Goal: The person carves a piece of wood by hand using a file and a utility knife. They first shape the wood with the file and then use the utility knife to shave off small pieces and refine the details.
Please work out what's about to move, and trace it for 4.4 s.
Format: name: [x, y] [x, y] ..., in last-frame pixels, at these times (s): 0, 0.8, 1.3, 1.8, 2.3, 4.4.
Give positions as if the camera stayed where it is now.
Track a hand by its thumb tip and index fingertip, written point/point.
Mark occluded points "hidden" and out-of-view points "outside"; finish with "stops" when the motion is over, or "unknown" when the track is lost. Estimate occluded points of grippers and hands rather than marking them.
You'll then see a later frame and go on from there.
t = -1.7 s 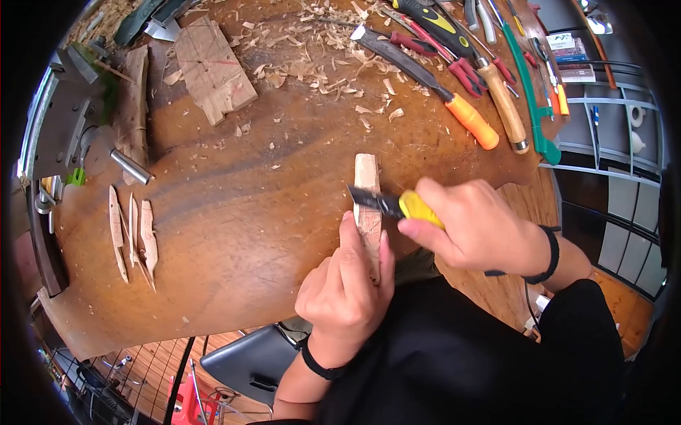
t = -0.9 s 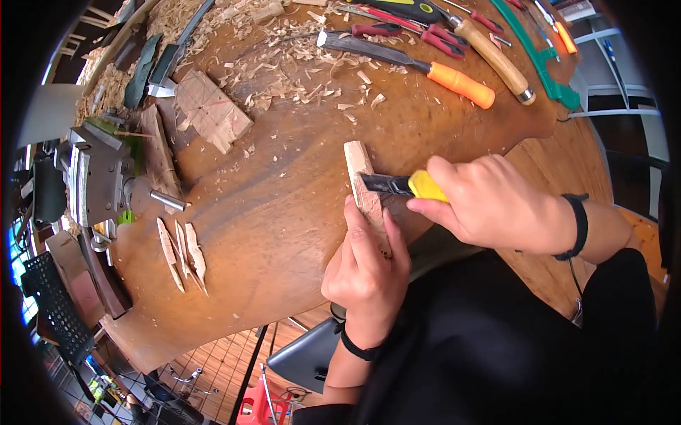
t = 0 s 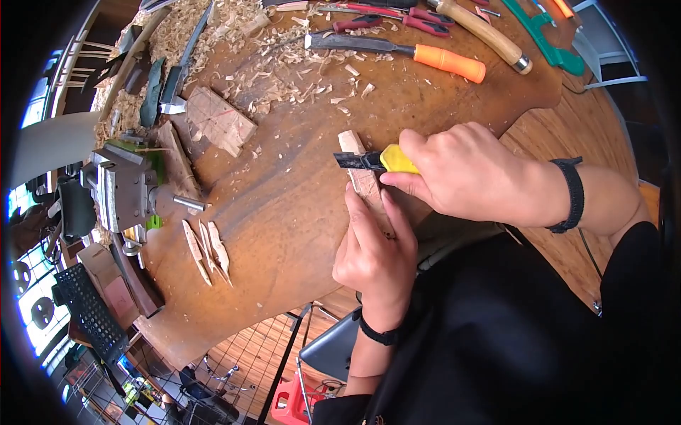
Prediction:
narrow marked wood piece: [365, 185] [368, 187] [364, 185] [366, 186] [301, 203] [279, 194]
yellow utility knife: [399, 159] [420, 159] [387, 151] [384, 131] [394, 142] [382, 145]
left hand: [382, 194]/[344, 179] [386, 198]/[346, 184] [384, 196]/[342, 182] [384, 197]/[346, 183] [326, 221]/[295, 206] [280, 231]/[288, 186]
right hand: [392, 183]/[425, 159] [409, 179]/[443, 158] [377, 173]/[412, 152] [371, 160]/[406, 132] [358, 165]/[395, 166] [357, 173]/[378, 174]

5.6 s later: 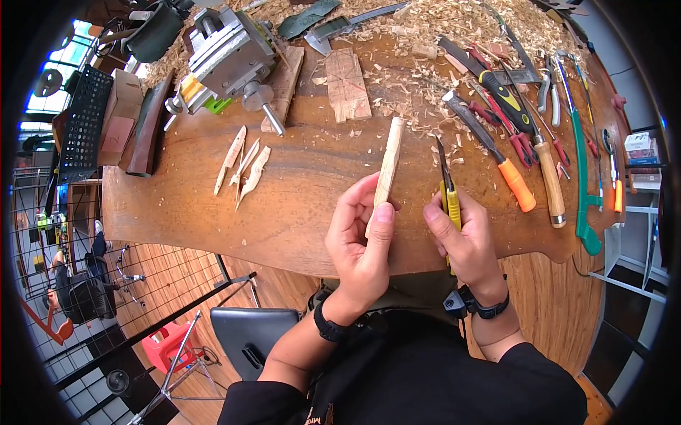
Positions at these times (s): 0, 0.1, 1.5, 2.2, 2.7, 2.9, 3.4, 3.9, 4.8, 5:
narrow marked wood piece: [386, 174] [382, 172] [367, 171] [388, 202] [389, 204] [395, 206] [400, 210] [399, 203] [394, 205] [394, 205]
yellow utility knife: [451, 204] [451, 204] [452, 204] [435, 227] [419, 238] [425, 241] [429, 240] [425, 229] [422, 220] [423, 220]
left hand: [379, 206]/[372, 174] [374, 205]/[372, 173] [362, 206]/[354, 163] [390, 221]/[375, 198] [386, 231]/[374, 211] [392, 233]/[384, 210] [398, 235]/[388, 210] [397, 231]/[389, 211] [397, 228]/[389, 214] [398, 225]/[391, 215]
right hand: [425, 209]/[430, 218] [425, 208]/[430, 218] [426, 208]/[431, 219] [423, 231]/[437, 233] [402, 250]/[434, 248] [411, 244]/[446, 244] [415, 249]/[449, 248] [409, 239]/[443, 238] [407, 228]/[439, 233] [408, 228]/[439, 235]

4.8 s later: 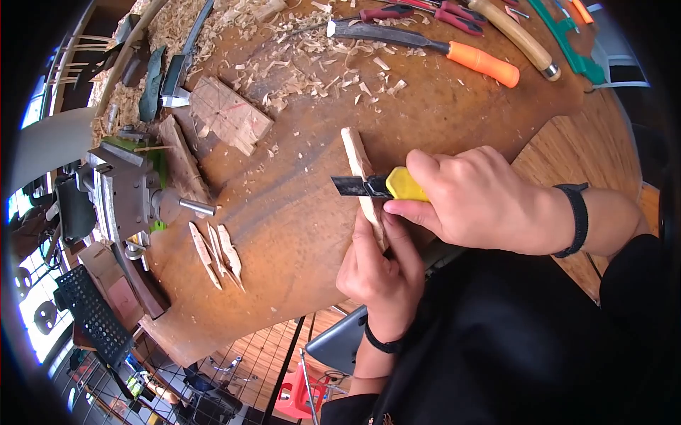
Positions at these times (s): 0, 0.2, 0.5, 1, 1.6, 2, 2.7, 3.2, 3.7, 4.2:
narrow marked wood piece: [365, 188] [363, 191] [366, 192] [355, 185] [363, 179] [365, 181] [368, 174] [362, 177] [373, 173] [375, 176]
yellow utility knife: [404, 185] [405, 186] [410, 149] [429, 185] [415, 180] [431, 182] [435, 177] [409, 164] [398, 110] [406, 121]
left hand: [385, 210]/[368, 201] [383, 209]/[369, 203] [385, 213]/[372, 207] [376, 206]/[320, 196] [386, 205]/[347, 196] [387, 206]/[348, 196] [390, 201]/[345, 187] [386, 196]/[343, 185] [393, 199]/[352, 182] [396, 208]/[354, 187]
right hand: [394, 208]/[433, 183] [395, 210]/[435, 187] [399, 173]/[433, 150] [411, 211]/[444, 182] [395, 207]/[433, 179] [411, 207]/[445, 181] [415, 206]/[449, 180] [391, 188]/[428, 162] [382, 130]/[425, 112] [383, 144]/[426, 122]

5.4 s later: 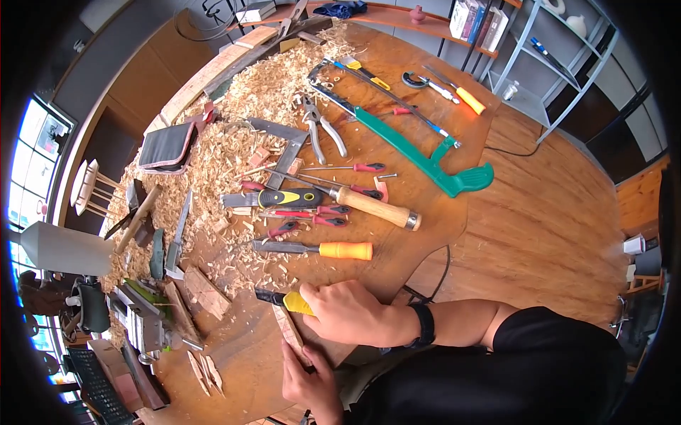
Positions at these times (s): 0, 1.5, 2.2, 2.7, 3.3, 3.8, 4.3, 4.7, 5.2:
yellow utility knife: [298, 304] [298, 307] [296, 310] [289, 325] [275, 314] [289, 303] [264, 279] stops
orange-handled chisel-like file: [310, 249] [310, 249] [310, 249] [310, 249] [310, 249] [310, 249] [310, 249] [313, 247] [317, 236]
right hand: [305, 314]/[313, 295] [305, 319]/[310, 303] [299, 320]/[308, 302] [293, 339]/[304, 316] [280, 326]/[295, 306] [304, 313]/[305, 289] [292, 280]/[281, 260] [312, 260]/[311, 242] [326, 251]/[325, 240]

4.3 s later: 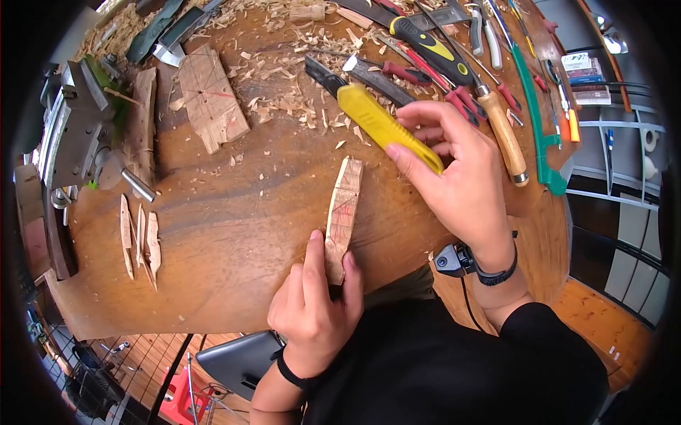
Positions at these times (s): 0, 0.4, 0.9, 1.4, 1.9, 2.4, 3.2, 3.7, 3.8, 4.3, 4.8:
narrow marked wood piece: [342, 219] [344, 218] [328, 231] [323, 234] [312, 237] [321, 224] [321, 222] [336, 216] [336, 217] [332, 281] [335, 271]
orange-handled chisel-like file: [402, 97] [434, 125] [444, 119] [456, 192] [427, 233] [394, 308] [373, 331] [396, 321] [397, 321] [442, 350] [483, 321]
left hand: [343, 252]/[311, 229] [343, 252]/[310, 229] [327, 264]/[309, 254] [320, 268]/[300, 250] [317, 258]/[289, 237] [330, 250]/[300, 226] [337, 255]/[299, 225] [341, 249]/[318, 234] [341, 246]/[317, 227] [349, 275]/[318, 269] [356, 294]/[326, 282]
right hand: [393, 148]/[402, 111] [447, 142]/[464, 121] [466, 144]/[468, 131] [505, 201]/[478, 201] [478, 277]/[480, 243] [416, 370]/[449, 372] outside/[416, 416] outside/[434, 411] outside/[437, 411] outside/[518, 420] [589, 407]/[574, 376]

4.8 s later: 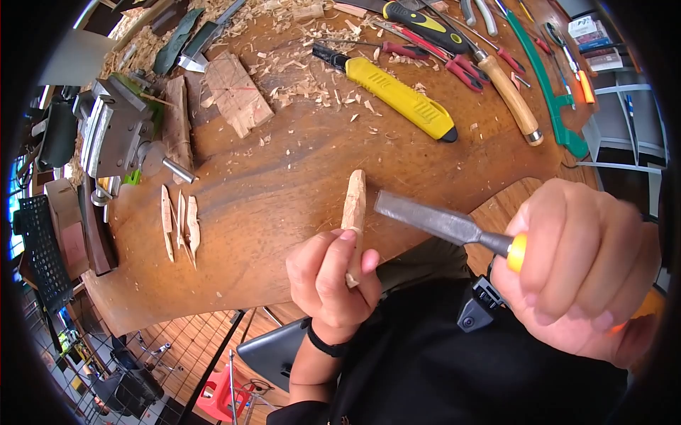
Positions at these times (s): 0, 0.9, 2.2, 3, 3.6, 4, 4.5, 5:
narrow marked wood piece: [353, 221] [354, 203] [350, 197] [347, 197] [348, 176] [355, 213] [353, 214] [342, 217]
orange-handled chisel-like file: [484, 238] [420, 277] [439, 329] [390, 290] [375, 275] [417, 274] [406, 295] [454, 253]
left hand: [375, 244]/[345, 231] [366, 215]/[337, 196] [362, 217]/[338, 194] [367, 223]/[337, 191] [370, 221]/[343, 197] [369, 228]/[342, 205] [369, 231]/[345, 206] [350, 237]/[351, 233]
right hand: [624, 344]/[602, 312] outside/[460, 397] outside [405, 420]/[409, 378] [371, 390]/[394, 357] [440, 421]/[441, 380] outside/[440, 393] [475, 416]/[472, 374]

